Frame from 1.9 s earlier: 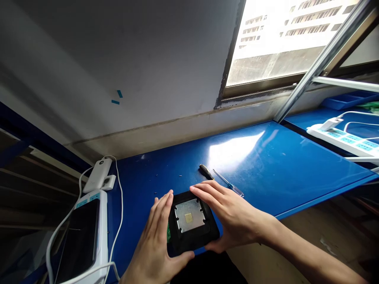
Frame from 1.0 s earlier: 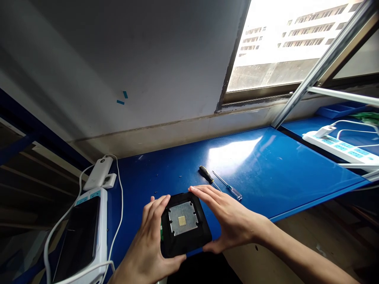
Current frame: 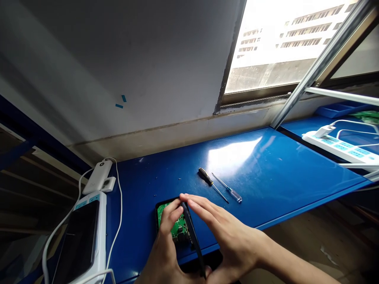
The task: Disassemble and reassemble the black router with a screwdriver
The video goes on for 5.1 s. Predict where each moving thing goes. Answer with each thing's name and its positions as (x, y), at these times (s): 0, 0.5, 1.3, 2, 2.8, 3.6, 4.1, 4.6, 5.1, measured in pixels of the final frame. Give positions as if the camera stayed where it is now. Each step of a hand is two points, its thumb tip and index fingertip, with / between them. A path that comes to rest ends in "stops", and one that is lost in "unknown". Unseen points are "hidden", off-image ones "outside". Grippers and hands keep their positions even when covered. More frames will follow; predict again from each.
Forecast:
black router cover with barcode label: (193, 235) (186, 234) (177, 224) (174, 221) (174, 222) (175, 222) (175, 225) (175, 225) (175, 222)
left hand: (200, 259)/(179, 209) (199, 255)/(163, 197) (164, 248)/(160, 205) (162, 241)/(161, 201) (161, 246)/(163, 203) (155, 246)/(167, 201) (156, 247)/(170, 200) (156, 249)/(171, 200) (159, 255)/(170, 202)
right hand: outside/(188, 202) (209, 275)/(196, 187) (197, 251)/(180, 190) (190, 244)/(176, 190) (189, 244)/(174, 193) (187, 247)/(170, 195) (185, 252)/(167, 205) (186, 252)/(167, 203) (182, 248)/(170, 204)

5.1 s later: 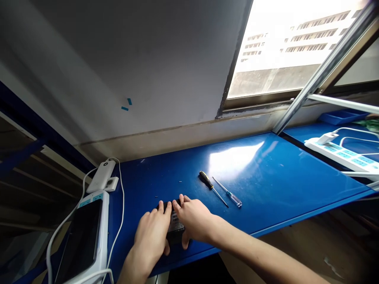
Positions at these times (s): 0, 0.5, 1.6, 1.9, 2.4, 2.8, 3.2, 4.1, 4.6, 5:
black and yellow screwdriver: (211, 187) (212, 186) (194, 165) (190, 175) (192, 179) (191, 180) (191, 180) (191, 174) stops
left hand: (159, 255)/(171, 204) (184, 240)/(167, 205) (182, 233)/(176, 213) (179, 231)/(176, 212) (178, 232)/(175, 213) (178, 232)/(176, 212) (179, 232)/(176, 212) (179, 214)/(175, 201) stops
right hand: (181, 250)/(171, 205) (203, 178)/(201, 172) (199, 155)/(201, 153) (194, 160)/(192, 159) (191, 164)/(192, 162) (190, 165)/(194, 165) (189, 165)/(195, 166) (195, 161)/(192, 158) stops

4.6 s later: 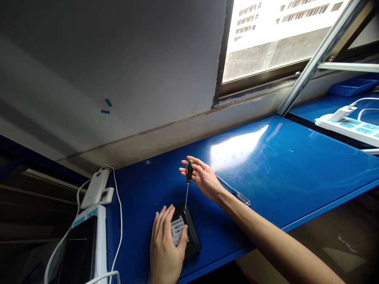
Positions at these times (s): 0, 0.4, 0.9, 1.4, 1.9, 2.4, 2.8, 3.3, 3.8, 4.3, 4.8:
left hand: (180, 224)/(174, 208) (180, 224)/(176, 209) (180, 224)/(177, 210) (180, 223)/(176, 209) (180, 224)/(176, 209) (180, 224)/(178, 210) (180, 224)/(184, 211) (181, 225)/(181, 214) (180, 226)/(183, 215) (180, 223)/(176, 208) (181, 224)/(177, 209)
right hand: (191, 164)/(188, 158) (191, 164)/(189, 158) (191, 165)/(188, 159) (191, 165)/(190, 159) (187, 169)/(192, 161) (185, 171)/(192, 162) (184, 174)/(189, 166) (184, 175)/(189, 166) (184, 176)/(188, 167) (190, 166)/(192, 160) (193, 165)/(194, 159)

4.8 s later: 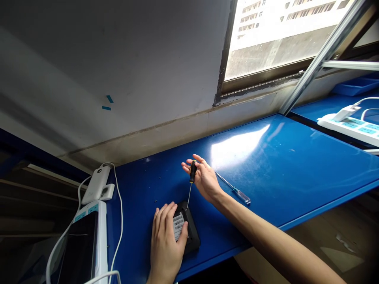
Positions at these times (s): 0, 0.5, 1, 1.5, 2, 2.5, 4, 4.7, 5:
black and yellow screwdriver: (192, 181) (190, 181) (189, 182) (190, 181) (190, 180) (189, 181) (189, 183) (189, 180) (185, 171)
left hand: (181, 220)/(177, 205) (181, 220)/(178, 206) (180, 220)/(182, 206) (181, 220)/(180, 204) (181, 220)/(180, 207) (181, 220)/(178, 205) (180, 221)/(186, 212) stops

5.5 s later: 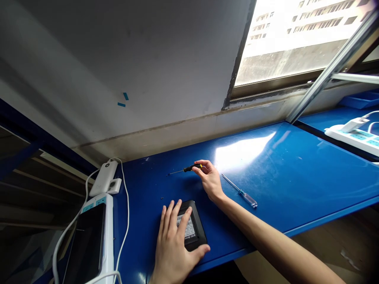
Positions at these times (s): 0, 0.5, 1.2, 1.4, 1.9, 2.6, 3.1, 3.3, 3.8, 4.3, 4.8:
black and yellow screwdriver: (186, 170) (186, 171) (191, 185) (191, 188) (191, 195) (192, 200) (192, 200) (192, 200) (193, 199) (190, 193) (179, 183)
left hand: (200, 241)/(191, 208) (201, 245)/(191, 208) (200, 246)/(184, 218) (197, 244)/(187, 225) (189, 238)/(190, 235) (195, 245)/(197, 245) (197, 244)/(199, 242) (196, 245)/(199, 242) (195, 245)/(199, 239) (196, 245)/(200, 238) (185, 246)/(189, 239)
right hand: (193, 167)/(196, 164) (193, 166)/(197, 162) (194, 167)/(188, 167) (192, 169)/(187, 168) (191, 175)/(185, 175) (189, 180)/(185, 180) (190, 181)/(185, 180) (190, 179)/(185, 179) (190, 178)/(186, 179) (189, 172)/(187, 172) (188, 173)/(189, 170)

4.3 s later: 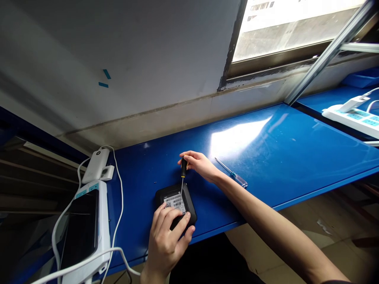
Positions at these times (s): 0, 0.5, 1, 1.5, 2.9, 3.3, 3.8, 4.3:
black and yellow screwdriver: (183, 176) (172, 166) (171, 166) (171, 166) (172, 185) (173, 180) (191, 166) (190, 163)
left hand: (187, 222)/(191, 215) (177, 223)/(180, 217) (157, 223)/(158, 217) (154, 223)/(157, 218) (158, 225)/(162, 220) (162, 222)/(166, 219) (170, 220)/(165, 213) (174, 221)/(160, 192)
right hand: (182, 156)/(180, 156) (180, 156)/(182, 154) (180, 157)/(182, 154) (180, 157)/(182, 154) (174, 167)/(173, 165) (177, 162)/(176, 160) (190, 145)/(188, 147) (193, 144)/(190, 142)

